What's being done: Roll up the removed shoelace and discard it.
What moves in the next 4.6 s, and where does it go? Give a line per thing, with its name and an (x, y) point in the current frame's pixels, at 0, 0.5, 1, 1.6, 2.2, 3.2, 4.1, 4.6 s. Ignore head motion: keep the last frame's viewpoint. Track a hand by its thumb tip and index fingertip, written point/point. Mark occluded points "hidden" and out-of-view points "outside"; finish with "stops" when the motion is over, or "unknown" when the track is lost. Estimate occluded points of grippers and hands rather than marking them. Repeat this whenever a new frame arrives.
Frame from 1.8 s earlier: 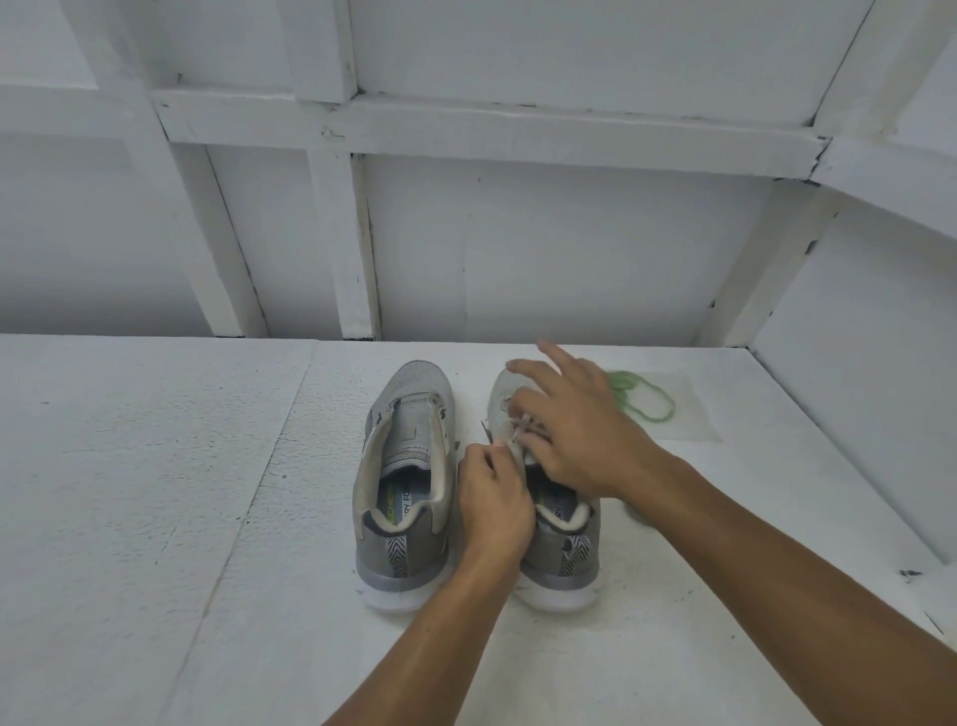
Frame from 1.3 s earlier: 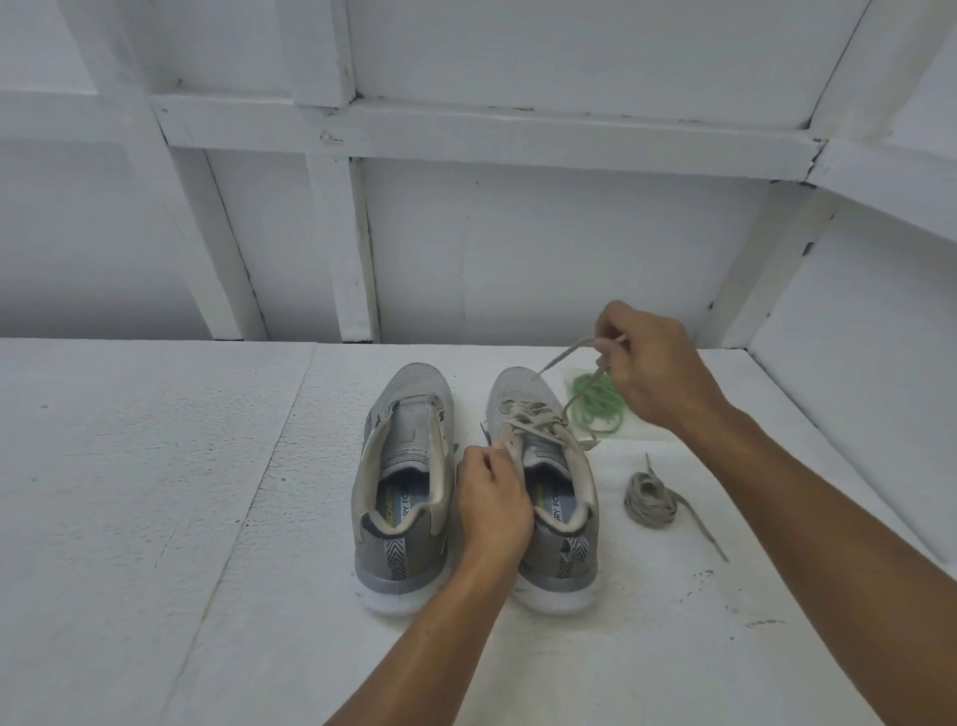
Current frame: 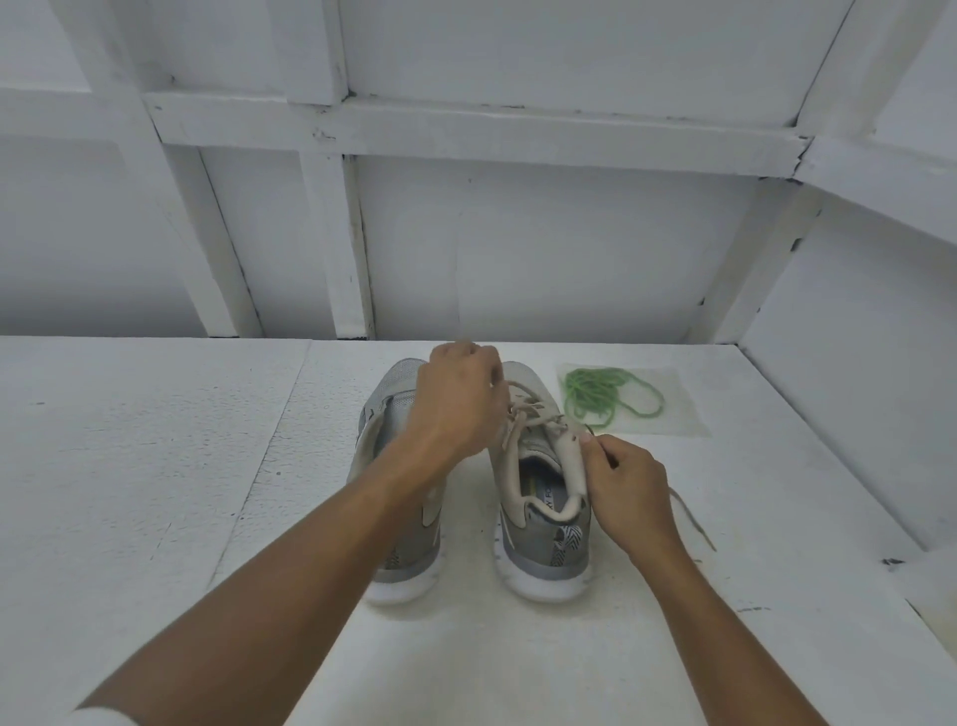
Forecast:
grey shoelace: (525, 412) (521, 414) (524, 412) (549, 410) (546, 412) (551, 420) (526, 410) (535, 401)
left hand: (500, 371)/(495, 375) (492, 384)/(479, 384) (510, 409)/(496, 424) (487, 423)/(496, 446) (486, 423)/(495, 446) (533, 419)/(547, 416) (485, 364)/(482, 345) (512, 354)/(509, 356)
right hand: (589, 432)/(604, 480) (584, 431)/(588, 473) (534, 412)/(533, 407) (568, 367)/(570, 370) (554, 367)/(560, 372) (556, 429)/(572, 448) (587, 429)/(578, 461) (585, 428)/(580, 469)

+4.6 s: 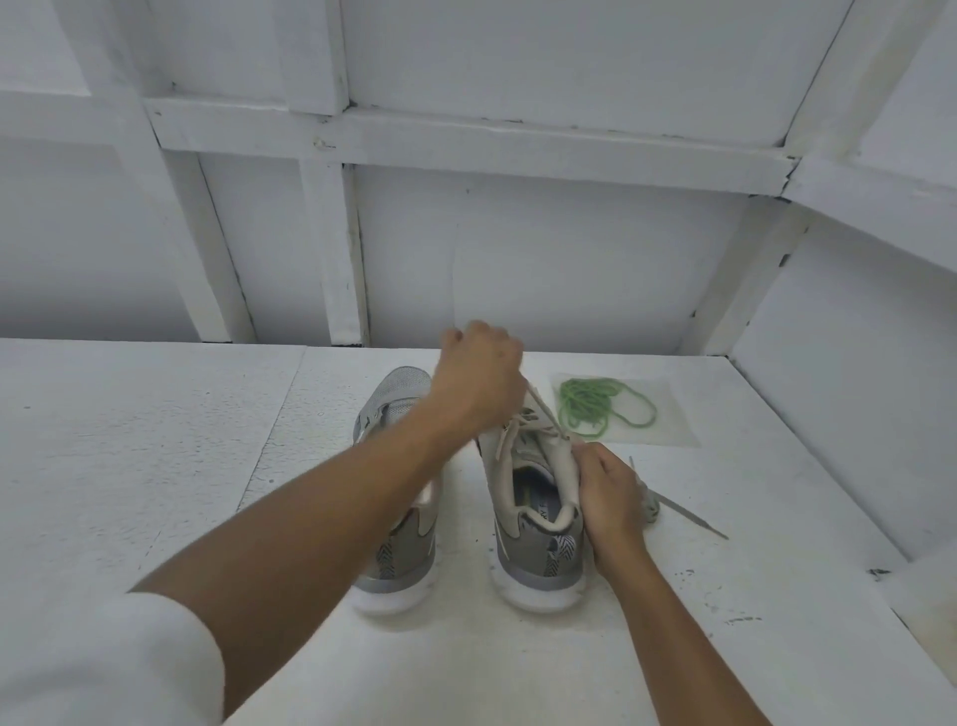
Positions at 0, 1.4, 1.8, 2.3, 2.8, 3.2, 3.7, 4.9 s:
grey shoelace: (531, 410) (509, 418) (517, 420) (523, 418) (506, 421) (510, 417) (501, 417) (499, 417)
left hand: (509, 363)/(506, 366) (473, 395)/(483, 388) (477, 426)/(478, 425) (513, 416)/(491, 422) (478, 416)/(485, 435) (473, 422)/(485, 440) stops
right hand: (580, 438)/(575, 479) (580, 441)/(576, 478) (581, 438)/(575, 478) (560, 428)/(567, 447) (507, 423)/(504, 411) (523, 397)/(530, 402) (507, 417)/(513, 417) (498, 428)/(510, 426)

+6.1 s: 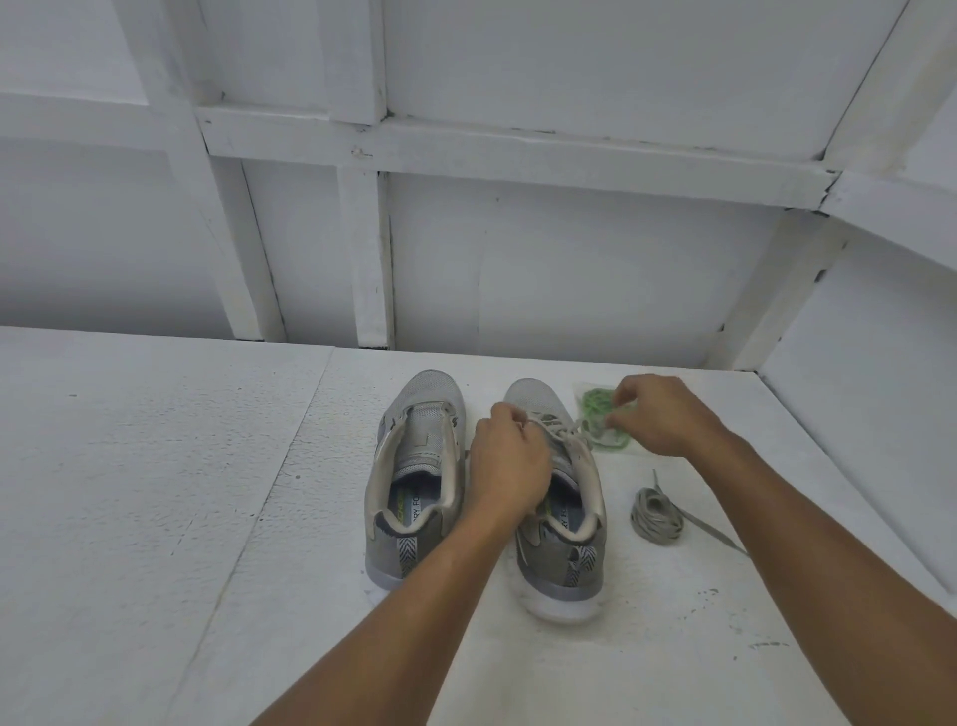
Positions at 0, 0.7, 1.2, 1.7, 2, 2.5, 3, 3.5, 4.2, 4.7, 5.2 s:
grey shoelace: (573, 430) (558, 428) (563, 420) (574, 425) (528, 408) (534, 422) (548, 425) (534, 423) (531, 423) (545, 419) (551, 410)
left hand: (526, 420)/(527, 417) (535, 411)/(532, 414) (566, 410)/(552, 397) (557, 407)/(556, 403) (491, 316)/(484, 314) (500, 418)/(488, 406) (541, 424)/(518, 426) (515, 421)/(515, 440) (500, 430)/(512, 450) stops
right hand: (604, 414)/(614, 407) (581, 432)/(594, 474) (605, 434)/(586, 468) (607, 436)/(587, 471) (609, 438)/(595, 472) (608, 437)/(590, 471) (601, 434)/(586, 470) (541, 423)/(538, 423) (532, 421)/(528, 409) (555, 399)/(551, 377) (596, 359)/(597, 366)

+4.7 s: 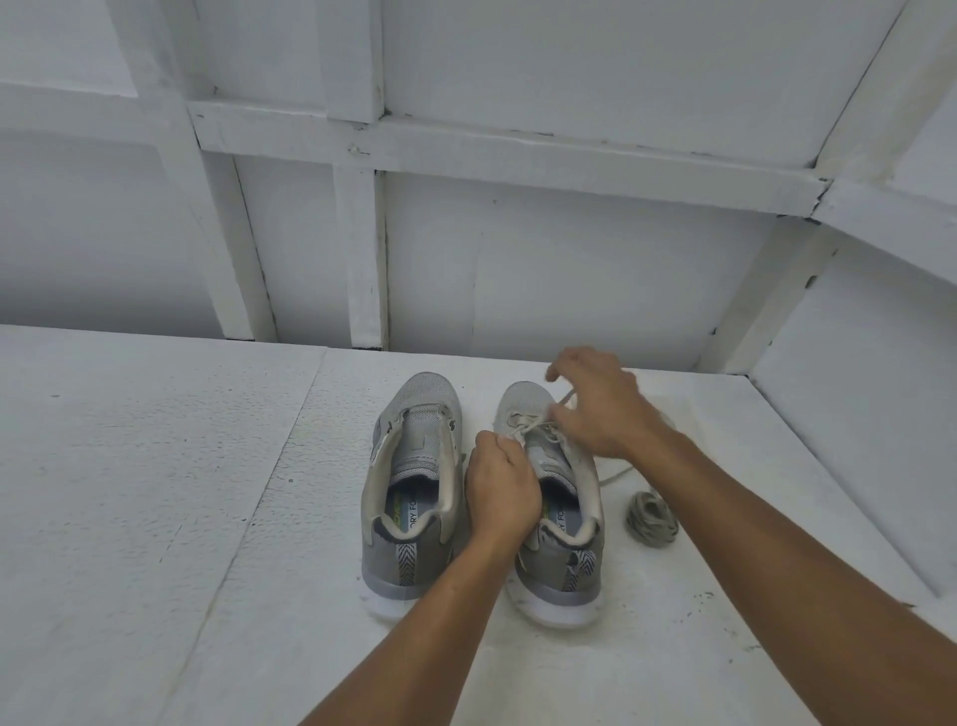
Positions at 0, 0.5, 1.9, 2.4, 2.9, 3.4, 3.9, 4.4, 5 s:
grey shoelace: (543, 422) (549, 414) (562, 427) (547, 425) (573, 431) (535, 420) (527, 404) (565, 424) (487, 420)
left hand: (497, 431)/(508, 453) (497, 431)/(509, 454) (544, 418)/(552, 426) (517, 396)/(513, 389) (560, 429)/(545, 418) (548, 388)/(537, 363) (499, 334)/(492, 325) (556, 417)/(546, 413) (487, 287)/(471, 298)
right hand: (553, 402)/(548, 380) (593, 363)/(595, 370) (578, 429)/(590, 467) (597, 438)/(582, 463) (598, 440)/(583, 467) (595, 440)/(582, 469) (597, 442)/(586, 473) (596, 440)/(583, 473) (593, 442)/(579, 470)

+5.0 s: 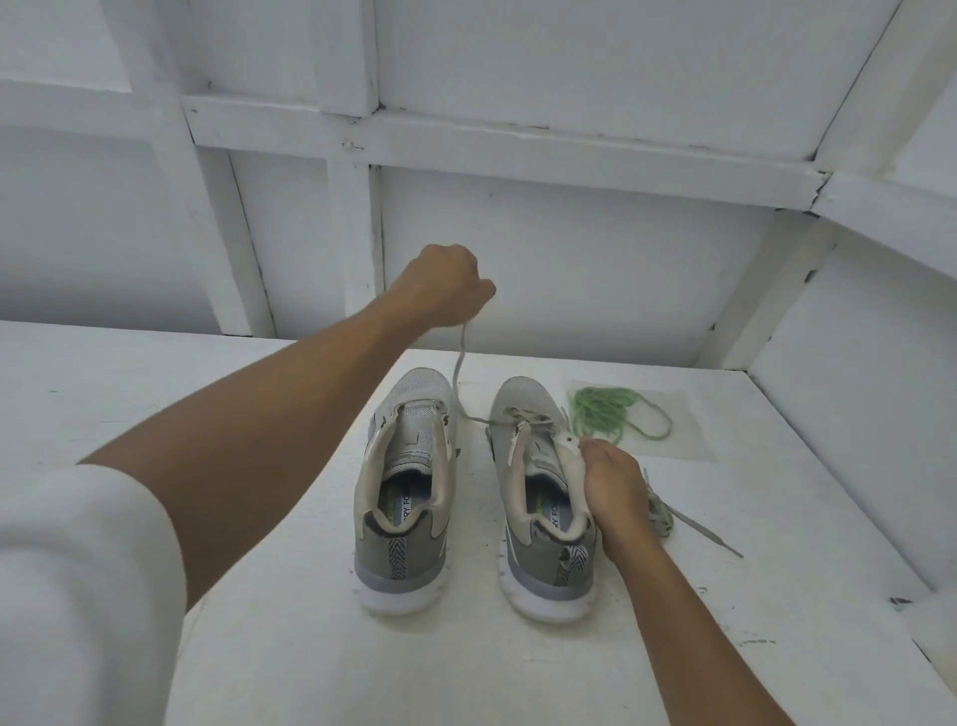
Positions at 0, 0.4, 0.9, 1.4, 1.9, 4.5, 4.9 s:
grey shoelace: (481, 415) (531, 422) (550, 420) (521, 418) (541, 413) (515, 422) (577, 406)
left hand: (481, 281)/(465, 293) (494, 443)/(479, 441) (547, 421)/(521, 414) (508, 422)/(513, 417) (492, 422)/(508, 417) (493, 427)/(493, 428) (476, 428)/(490, 420)
right hand: (587, 437)/(573, 465) (590, 437)/(576, 464) (580, 427)/(579, 462) (530, 417)/(524, 418) (577, 384)/(577, 383) (518, 420)/(522, 414) (633, 336)/(625, 340)

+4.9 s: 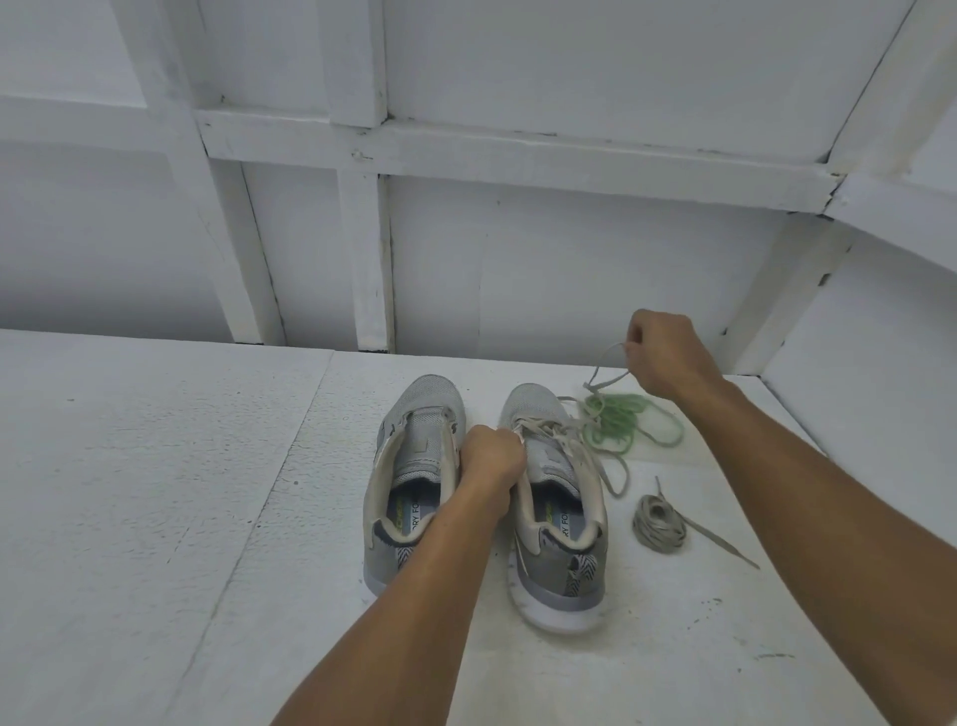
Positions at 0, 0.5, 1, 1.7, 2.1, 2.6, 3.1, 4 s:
grey shoelace: (586, 413) (582, 429) (577, 409) (568, 412) (543, 412) (579, 410) (523, 407) (557, 424)
left hand: (485, 436)/(499, 428) (517, 412)/(521, 420) (545, 419)/(539, 420) (548, 396)/(538, 400) (512, 363)/(509, 358) (557, 428)/(547, 428) (492, 326)/(484, 329) (529, 412)/(511, 438)
right hand: (643, 342)/(635, 346) (575, 400)/(599, 410) (580, 443)/(585, 449) (586, 449)/(577, 450) (586, 450)/(577, 452) (584, 447)/(576, 448) (583, 448)/(575, 452) (578, 437)/(569, 447)

